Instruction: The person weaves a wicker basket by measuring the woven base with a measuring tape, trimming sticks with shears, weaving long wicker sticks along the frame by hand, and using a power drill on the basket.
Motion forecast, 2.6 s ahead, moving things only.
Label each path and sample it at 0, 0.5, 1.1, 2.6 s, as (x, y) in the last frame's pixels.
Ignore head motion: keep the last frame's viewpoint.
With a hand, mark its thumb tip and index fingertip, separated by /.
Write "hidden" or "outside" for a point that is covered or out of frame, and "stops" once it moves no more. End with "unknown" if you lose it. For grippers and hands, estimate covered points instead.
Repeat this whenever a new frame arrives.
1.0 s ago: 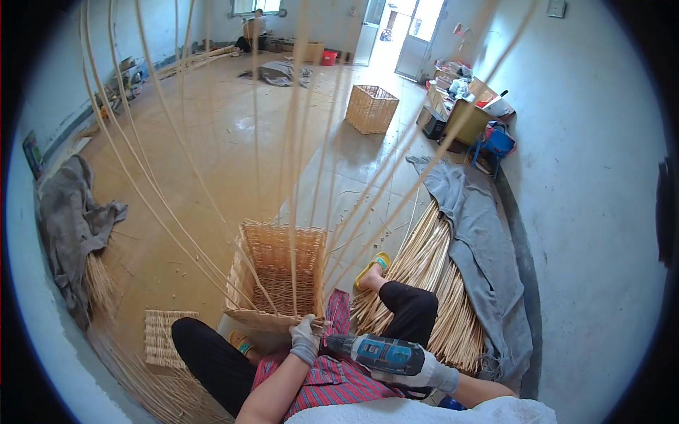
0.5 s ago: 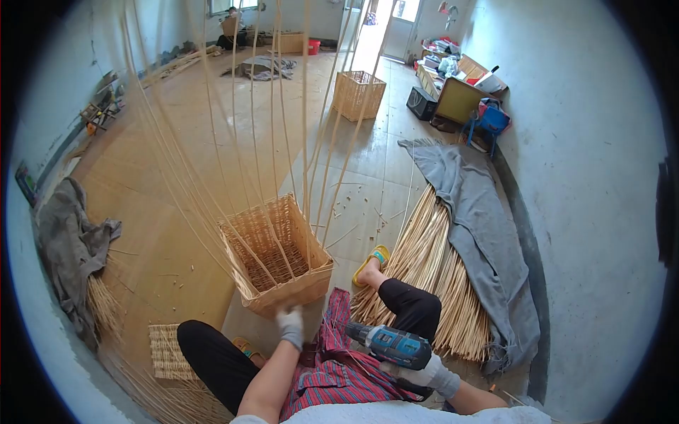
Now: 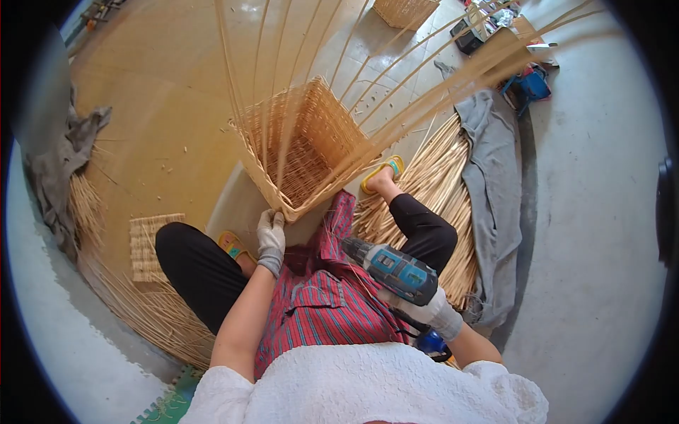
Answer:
unfinished wicker basket with long upright sticks: (300, 151) (308, 160) (309, 167) (306, 168)
blue and black cordless drill: (397, 271) (390, 260) (390, 260) (385, 245)
left hand: (276, 210)/(278, 208) (324, 222)/(308, 220) (328, 225)/(309, 220) (334, 229)/(315, 222)
right hand: (380, 298)/(385, 274) (374, 286)/(378, 261) (377, 286)/(380, 263) (381, 272)/(375, 249)

